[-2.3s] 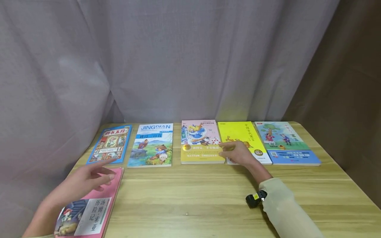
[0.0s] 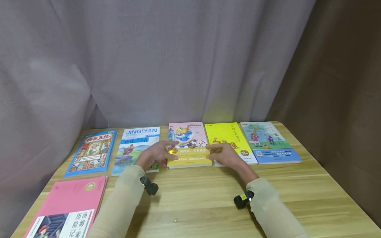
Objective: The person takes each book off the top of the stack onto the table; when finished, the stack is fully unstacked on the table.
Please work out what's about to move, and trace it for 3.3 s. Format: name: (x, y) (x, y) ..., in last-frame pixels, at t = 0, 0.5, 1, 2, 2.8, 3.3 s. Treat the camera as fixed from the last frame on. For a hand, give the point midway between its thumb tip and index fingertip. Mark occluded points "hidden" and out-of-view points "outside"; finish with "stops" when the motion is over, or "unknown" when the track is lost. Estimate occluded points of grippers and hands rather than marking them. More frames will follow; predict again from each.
pink and yellow Alice in Wonderland book: (189, 144) (182, 147) (179, 151) (159, 152) (140, 212) hidden
left hand: (185, 149) (175, 148) (168, 150) (143, 153) (118, 212) unknown

